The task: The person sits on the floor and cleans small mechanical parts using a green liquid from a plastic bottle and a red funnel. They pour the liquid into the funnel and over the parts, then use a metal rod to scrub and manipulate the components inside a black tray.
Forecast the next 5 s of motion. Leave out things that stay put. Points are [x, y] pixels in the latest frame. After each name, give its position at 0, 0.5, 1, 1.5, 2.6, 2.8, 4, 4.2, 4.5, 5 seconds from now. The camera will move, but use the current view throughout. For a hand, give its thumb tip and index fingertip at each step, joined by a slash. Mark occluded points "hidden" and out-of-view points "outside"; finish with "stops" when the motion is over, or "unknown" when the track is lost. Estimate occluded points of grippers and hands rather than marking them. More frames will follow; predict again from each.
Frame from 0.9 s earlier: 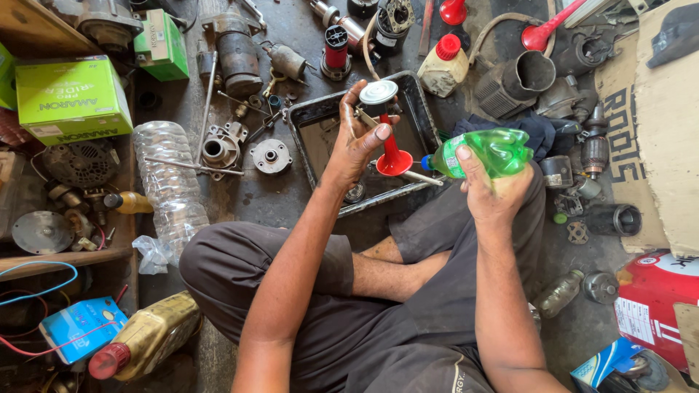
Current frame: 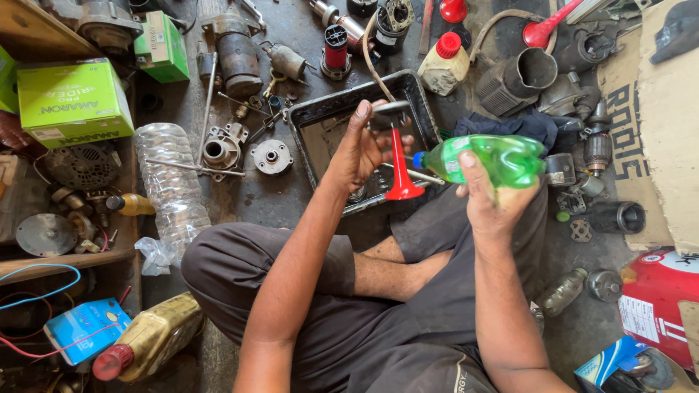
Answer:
red trumpet-shaped horn with metal base: [396, 151] [411, 170] [411, 171] [396, 151] [362, 119] [362, 123] [366, 144] [364, 143] [361, 142] [350, 134]
green plastic bottle with blue cap: [483, 160] [497, 159] [489, 159] [490, 149] [456, 109] [458, 112] [441, 119] [442, 119] [439, 122] [443, 143]
left hand: [361, 105]/[393, 105] [381, 117]/[411, 122] [385, 118]/[411, 122] [373, 112]/[387, 101] [316, 80]/[345, 69] [318, 80]/[346, 70] [361, 111]/[373, 121] [360, 111]/[372, 120] [357, 108]/[370, 117] [347, 114]/[323, 112]
right hand: [467, 153]/[475, 146] [481, 150]/[492, 146] [473, 154]/[483, 146] [477, 142]/[493, 129] [442, 106]/[455, 100] [444, 106]/[454, 101] [424, 113]/[429, 113] [426, 113]/[433, 111] [424, 115]/[433, 110] [422, 140]/[431, 134]

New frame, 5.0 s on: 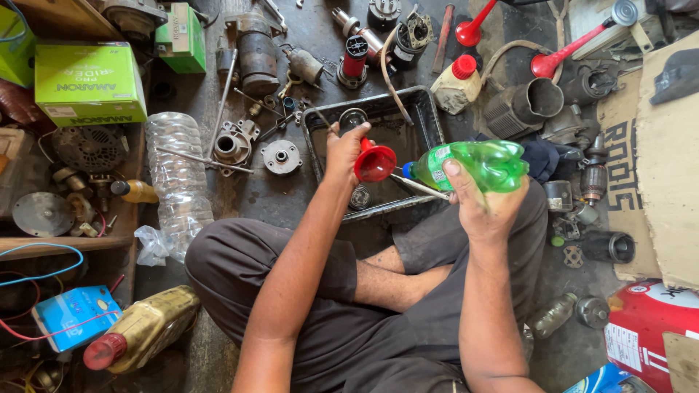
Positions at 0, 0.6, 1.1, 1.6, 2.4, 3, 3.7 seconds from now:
red trumpet-shaped horn with metal base: [366, 146] [370, 145] [369, 139] [369, 127] [361, 122] stops
green plastic bottle with blue cap: [470, 167] [469, 164] [465, 166] [468, 166] [480, 171] [483, 175] [467, 179]
left hand: [366, 127]/[340, 122] [374, 129]/[330, 119] [373, 123]/[346, 113] [368, 114]/[348, 104] [351, 112]/[361, 103] stops
right hand: [451, 162]/[458, 157] [450, 158]/[454, 156] [443, 161]/[447, 162] [453, 161]/[460, 154] [464, 167]/[475, 157] [467, 169]/[476, 159] [450, 176]/[454, 166]

